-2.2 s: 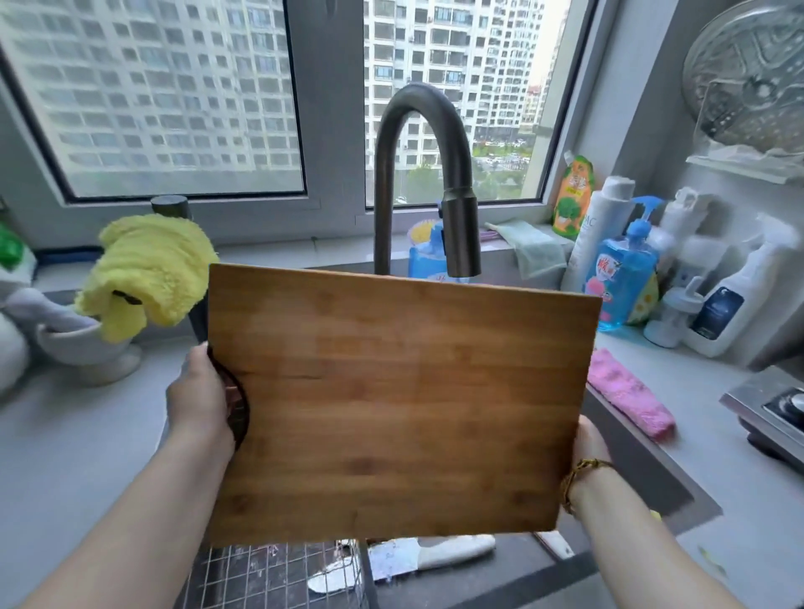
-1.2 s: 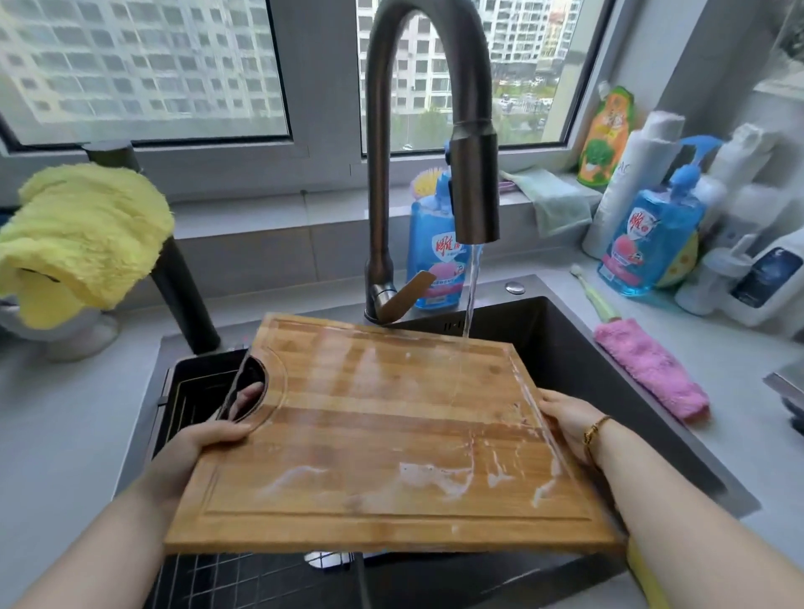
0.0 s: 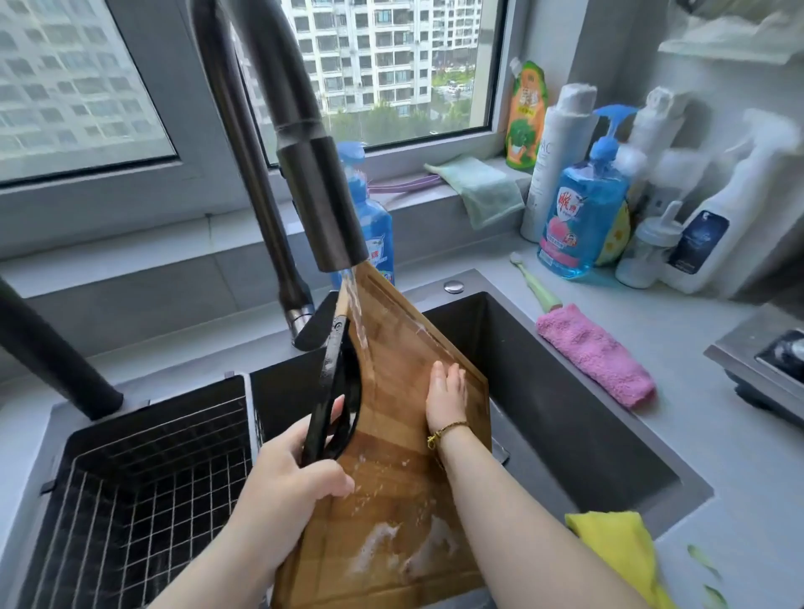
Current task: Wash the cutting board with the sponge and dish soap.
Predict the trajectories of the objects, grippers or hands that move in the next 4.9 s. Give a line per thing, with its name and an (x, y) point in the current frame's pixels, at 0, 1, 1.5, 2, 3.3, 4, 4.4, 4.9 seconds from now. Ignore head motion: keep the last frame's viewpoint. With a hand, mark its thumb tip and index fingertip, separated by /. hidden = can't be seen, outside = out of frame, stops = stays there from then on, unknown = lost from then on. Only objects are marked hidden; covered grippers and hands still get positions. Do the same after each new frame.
wooden cutting board: (389, 446) (333, 551) (293, 596) outside (277, 521) (344, 456) (398, 403) (396, 395)
left hand: (347, 491)/(364, 401) outside/(308, 464) outside/(272, 508) outside/(222, 515) outside/(250, 454) (242, 501)/(281, 411) (334, 416)/(342, 365) (337, 407)/(339, 362)
right hand: (434, 360)/(450, 358) (331, 360)/(365, 320) (305, 412)/(344, 343) (300, 399)/(340, 340) (399, 360)/(427, 344) (356, 389)/(380, 350) (355, 388)/(377, 340) (362, 447)/(378, 382)

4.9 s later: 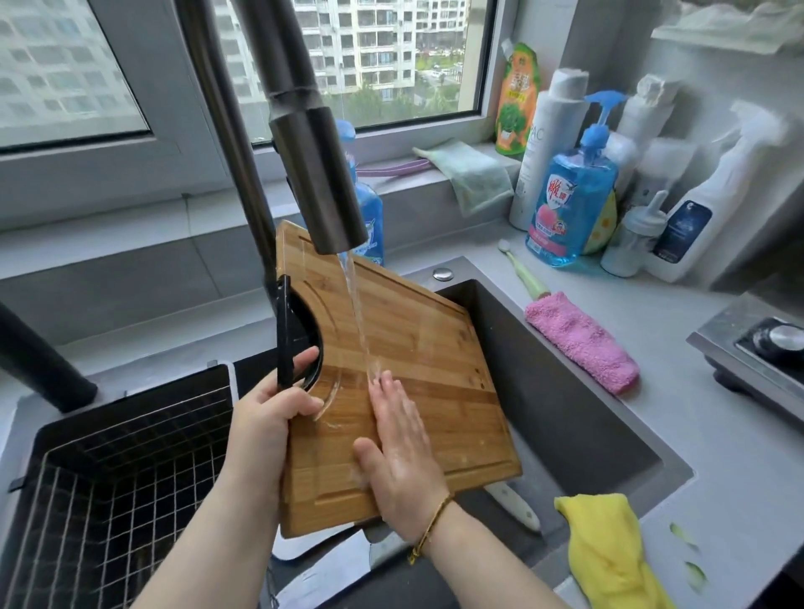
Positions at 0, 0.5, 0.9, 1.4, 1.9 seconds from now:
wooden cutting board: (392, 383) (422, 388) (407, 381) (384, 394) (339, 418)
left hand: (331, 396)/(333, 350) (365, 383)/(373, 343) (352, 372)/(361, 332) (327, 395)/(341, 345) (236, 469)/(272, 386)
right hand: (359, 437)/(372, 371) (370, 389)/(378, 345) (387, 409)/(393, 365) (370, 399)/(390, 364) (464, 382)/(476, 399)

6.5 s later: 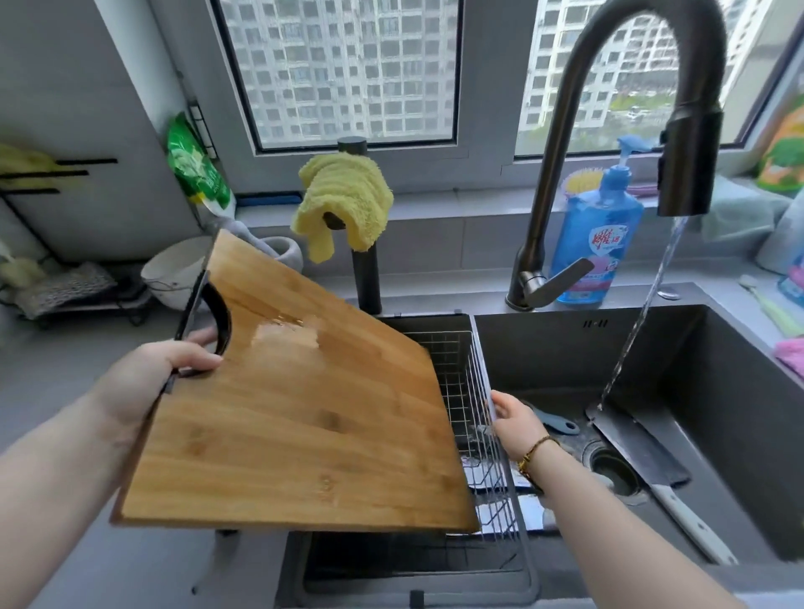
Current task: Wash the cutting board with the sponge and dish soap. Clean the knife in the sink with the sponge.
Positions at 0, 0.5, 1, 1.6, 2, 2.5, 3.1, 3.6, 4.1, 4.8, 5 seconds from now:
wooden cutting board: (308, 402) (336, 398) (330, 417) (343, 416) (292, 426) stops
yellow and green sponge: hidden hidden hidden outside outside outside outside outside outside (676, 413) (633, 398)
cleaver with white handle: (653, 471) (653, 471) (653, 471) (653, 471) (653, 471) (653, 471) (657, 458) (651, 464) (651, 448) (626, 420) (642, 386)
left hand: (218, 371)/(236, 343) (254, 349)/(281, 331) (240, 364)/(246, 363) (261, 347)/(255, 331) (575, 445)/(571, 403) (653, 497)/(641, 488) (725, 516)/(670, 512) (694, 518)/(650, 508) (656, 484)/(654, 489) (614, 468)/(617, 451) (609, 456)/(613, 436)
right hand: (495, 420)/(487, 387) (495, 421)/(488, 389) (497, 419)/(488, 388) (493, 417)/(492, 391) (735, 474)/(715, 461) outside outside outside outside (673, 384)/(693, 374) (609, 388)/(619, 384)

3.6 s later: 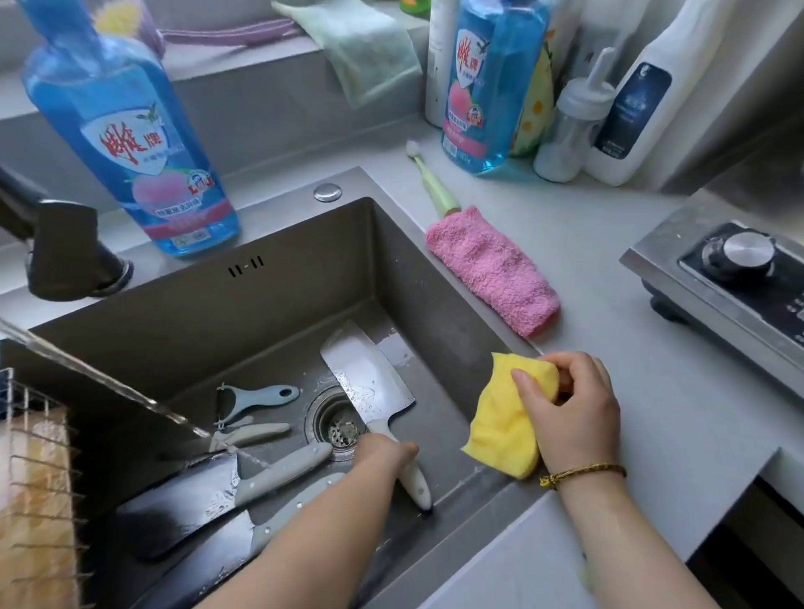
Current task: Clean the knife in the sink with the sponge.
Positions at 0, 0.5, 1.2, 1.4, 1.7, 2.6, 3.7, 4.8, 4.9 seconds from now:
yellow and green sponge: (509, 414) (510, 413) (215, 464) (108, 491) (160, 420) (211, 340) (197, 385) (220, 347) (196, 365)
cleaver with white handle: (374, 396) (354, 394) (206, 462) (198, 409) (191, 474) (127, 492) (114, 478) (164, 431) (175, 433)
left hand: (409, 443)/(378, 445) (355, 443)/(355, 448) (151, 595)/(159, 554) (115, 598)/(120, 554) outside/(140, 547) outside/(85, 586) outside/(108, 569) (85, 531)/(110, 453) (105, 527)/(129, 452)
right hand: (512, 372)/(529, 362) (513, 370)/(533, 364) (207, 409)/(242, 374) (40, 506)/(128, 443) (169, 440)/(165, 399) (218, 335)/(223, 312) (202, 365)/(219, 339) (237, 328)/(255, 315) (209, 348)/(231, 333)

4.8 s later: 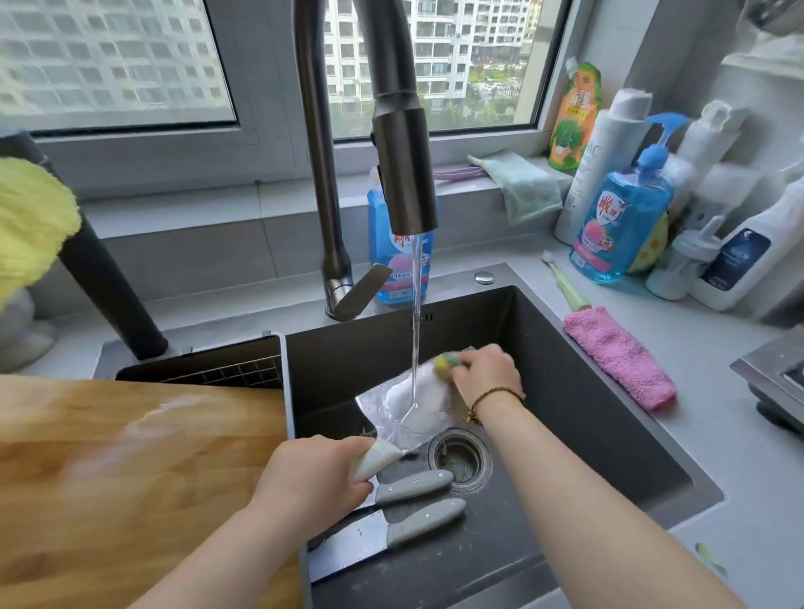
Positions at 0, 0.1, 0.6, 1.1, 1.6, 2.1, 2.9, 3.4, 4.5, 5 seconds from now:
yellow and green sponge: (450, 365) (438, 373) (412, 416) (446, 381) (399, 411) (451, 408) (615, 606) (575, 602) stops
cleaver with white handle: (404, 412) (408, 415) (418, 396) (410, 407) (428, 394) (416, 414) (432, 429) (425, 438) (424, 419) (461, 394)
left hand: (380, 454)/(387, 414) (386, 457)/(392, 417) (387, 455)/(393, 418) (388, 453)/(386, 425) (390, 460)/(386, 432) (394, 461)/(385, 427) (405, 486)/(391, 437) (396, 495)/(386, 452) (401, 483)/(389, 460) (428, 464)/(426, 460)
right hand: (453, 357)/(454, 352) (438, 365)/(440, 360) (416, 415)/(407, 401) (450, 375)/(448, 367) (402, 407)/(397, 393) (453, 397)/(448, 384) (567, 532)/(568, 507) (488, 496)/(495, 436) (457, 401)/(516, 403) (423, 447)/(421, 459)

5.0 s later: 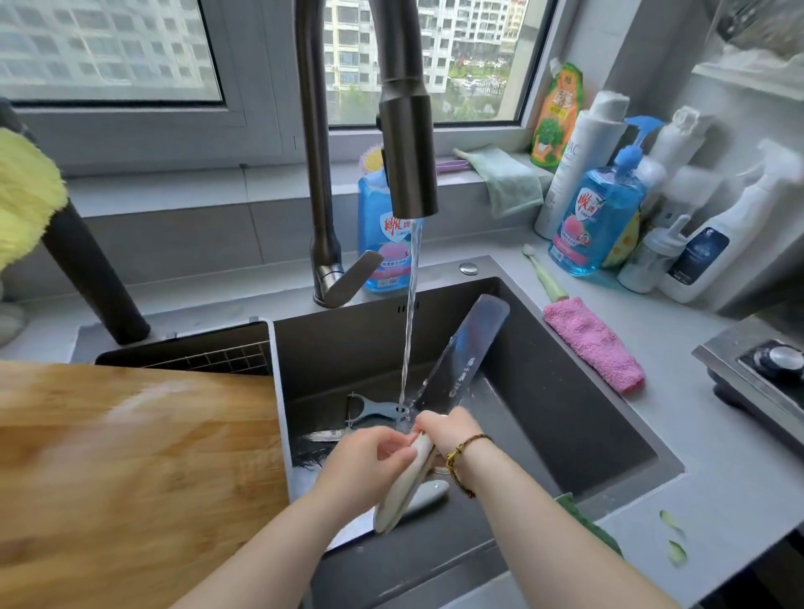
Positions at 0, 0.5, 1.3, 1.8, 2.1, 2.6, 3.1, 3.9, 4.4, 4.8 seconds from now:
cleaver with white handle: (450, 377) (421, 378) (437, 375) (438, 383) (449, 385) (423, 370) (457, 341) (430, 350) (440, 324) (427, 367)
left hand: (419, 442)/(416, 440) (407, 366)/(414, 372) (425, 455)/(434, 395) (390, 408)/(388, 343) (360, 394)/(349, 386) (393, 347)/(398, 346) (380, 384)/(385, 379) (405, 398)/(383, 393) (419, 368)/(432, 389) (396, 406)/(400, 425)
right hand: (414, 427)/(411, 439) (457, 393)/(463, 386) (462, 400)/(483, 401) (469, 407)/(495, 413) (482, 419)/(507, 424) (442, 420)/(451, 407) (417, 385)/(407, 393) (404, 350)/(380, 370) (422, 336)/(402, 355) (406, 368)/(383, 382)

